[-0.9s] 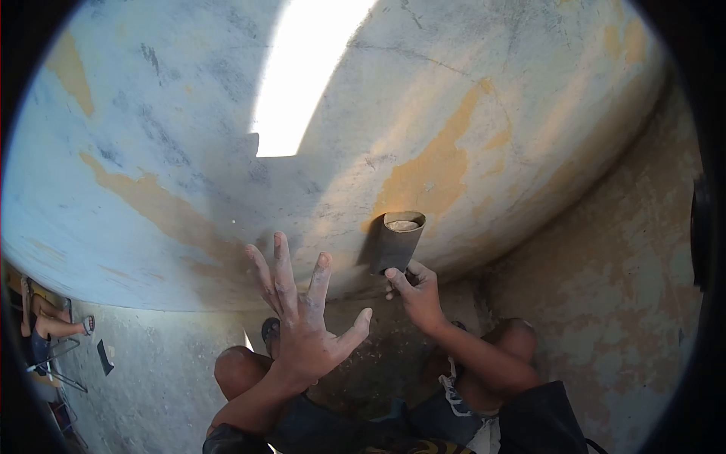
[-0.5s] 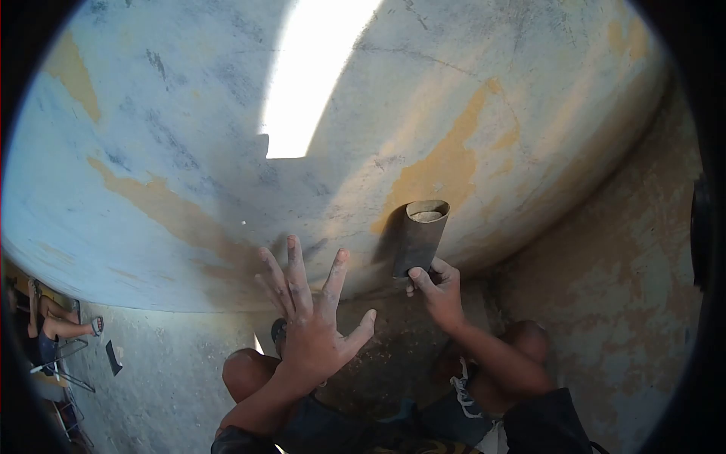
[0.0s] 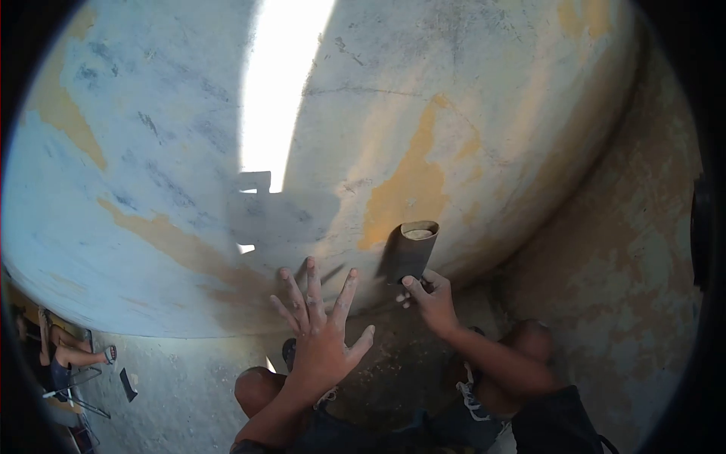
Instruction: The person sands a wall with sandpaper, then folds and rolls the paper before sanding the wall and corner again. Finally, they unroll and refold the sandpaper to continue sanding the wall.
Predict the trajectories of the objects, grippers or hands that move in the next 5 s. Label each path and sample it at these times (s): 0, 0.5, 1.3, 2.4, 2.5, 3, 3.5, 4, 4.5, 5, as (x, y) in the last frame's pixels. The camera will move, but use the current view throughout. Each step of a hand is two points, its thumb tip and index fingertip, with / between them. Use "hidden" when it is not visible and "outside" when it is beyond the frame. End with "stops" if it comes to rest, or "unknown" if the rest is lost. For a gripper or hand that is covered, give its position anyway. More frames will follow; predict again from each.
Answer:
dark sandpaper wrapped around a sanding block: (414, 251) (415, 243) (422, 242) (388, 279) (386, 275) (401, 266) (408, 262) (426, 249) (416, 261) (399, 262)
left hand: (368, 335)/(353, 277) (369, 330)/(349, 272) (364, 328)/(328, 269) (352, 325)/(332, 271) (339, 322)/(317, 268) (313, 326)/(287, 271) (258, 292)/(232, 266) (281, 299)/(246, 273) (336, 326)/(335, 309) (367, 308)/(359, 289)
right hand: (403, 279)/(400, 279) (419, 275)/(416, 274) (406, 277)/(404, 277) (388, 299)/(392, 304) (385, 300)/(391, 303) (391, 292)/(392, 293) (397, 294)/(396, 297) (412, 276)/(409, 284) (397, 291)/(392, 294) (393, 297)/(388, 294)

